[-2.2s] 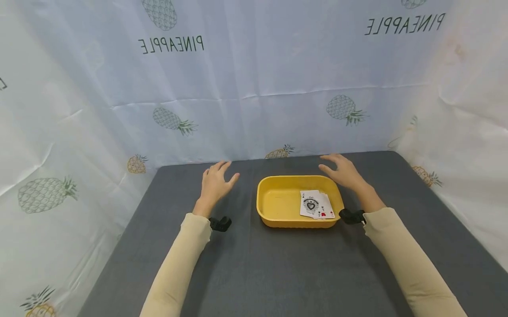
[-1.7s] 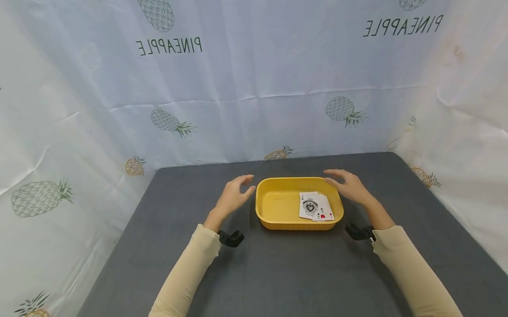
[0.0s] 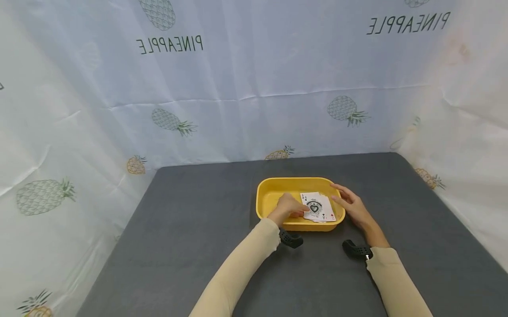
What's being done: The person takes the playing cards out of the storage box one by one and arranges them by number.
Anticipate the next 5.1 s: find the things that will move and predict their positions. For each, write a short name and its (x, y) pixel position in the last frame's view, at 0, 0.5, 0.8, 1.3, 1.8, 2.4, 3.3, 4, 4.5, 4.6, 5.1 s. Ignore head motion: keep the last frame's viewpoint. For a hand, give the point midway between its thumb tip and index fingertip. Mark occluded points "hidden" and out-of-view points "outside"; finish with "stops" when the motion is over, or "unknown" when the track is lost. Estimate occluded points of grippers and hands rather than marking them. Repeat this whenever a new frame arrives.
ace of spades playing card: (314, 207) (314, 207) (311, 204) (302, 195) (272, 182) (243, 177) (240, 186) (242, 179) stops
left hand: (306, 211) (307, 214) (308, 213) (298, 203) (266, 188) (235, 183) (231, 189) (234, 183) stops

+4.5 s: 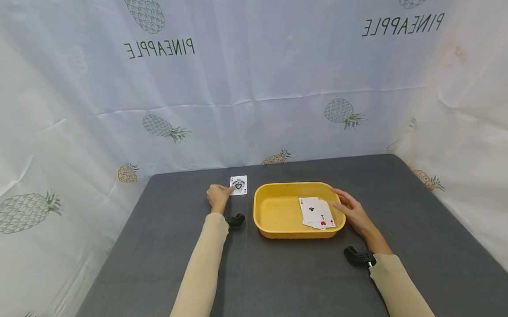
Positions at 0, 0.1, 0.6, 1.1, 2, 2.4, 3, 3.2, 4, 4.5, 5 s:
ace of clubs playing card: (311, 210) (311, 210) (311, 210) (311, 210) (311, 210) (311, 210) (310, 209) (309, 209) (308, 209) (306, 205) (301, 199)
left hand: (230, 191) (229, 191) (229, 189) (238, 187) (287, 197) (296, 203) (300, 204) (301, 204) (304, 207) (304, 207) (298, 198)

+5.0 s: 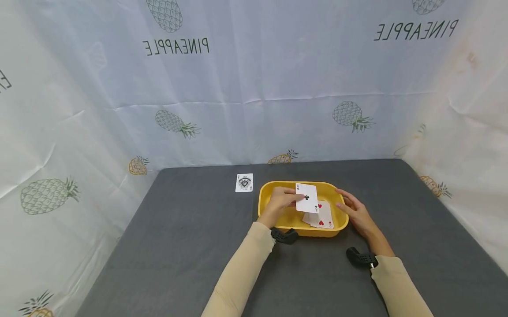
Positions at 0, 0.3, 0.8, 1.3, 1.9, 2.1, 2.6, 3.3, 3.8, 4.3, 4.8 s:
ace of clubs playing card: (306, 198) (297, 192) (270, 182) (246, 181) (227, 183) stops
left hand: (304, 197) (292, 191) (263, 181) (238, 182) (218, 184) (216, 185) (216, 183) (214, 184) (214, 182) (218, 183) (236, 187)

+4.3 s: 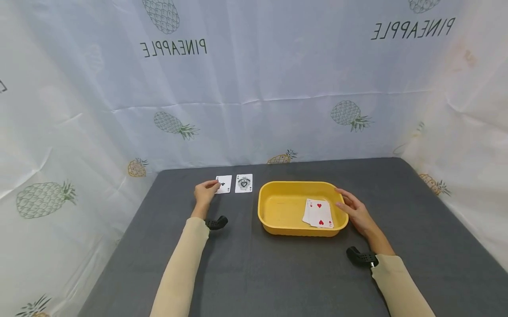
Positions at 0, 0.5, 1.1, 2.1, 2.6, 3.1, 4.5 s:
two of hearts playing card: (320, 214) (320, 214) (320, 214) (320, 214) (313, 212) (312, 211) (296, 199)
left hand: (217, 184) (235, 188) (266, 195) (303, 206) (302, 208) (303, 208) (289, 197)

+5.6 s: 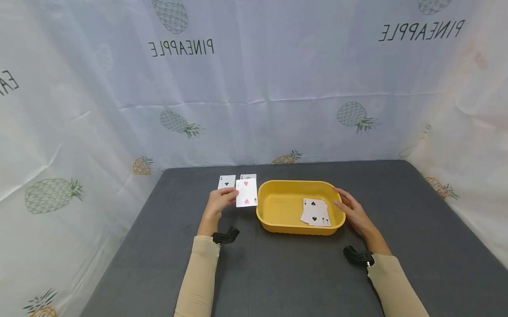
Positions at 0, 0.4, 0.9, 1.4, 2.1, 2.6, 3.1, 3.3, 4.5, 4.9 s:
two of hearts playing card: (246, 193) (244, 201) (245, 210) stops
left hand: (237, 193) (234, 202) (236, 209) (236, 211) (236, 209) (237, 204) (242, 195) (247, 194) (301, 202) (301, 203)

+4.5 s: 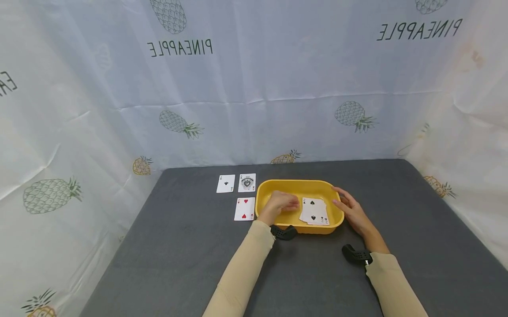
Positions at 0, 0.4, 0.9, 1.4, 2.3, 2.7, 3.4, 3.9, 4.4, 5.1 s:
two of spades playing card: (313, 211) (313, 211) (313, 211) (314, 212) (308, 204) (295, 198) (265, 197) (245, 198) (229, 200) (221, 206)
left hand: (300, 202) (300, 202) (305, 204) (306, 205) (301, 198) (287, 192) (256, 191) (235, 192) (219, 196) (210, 203)

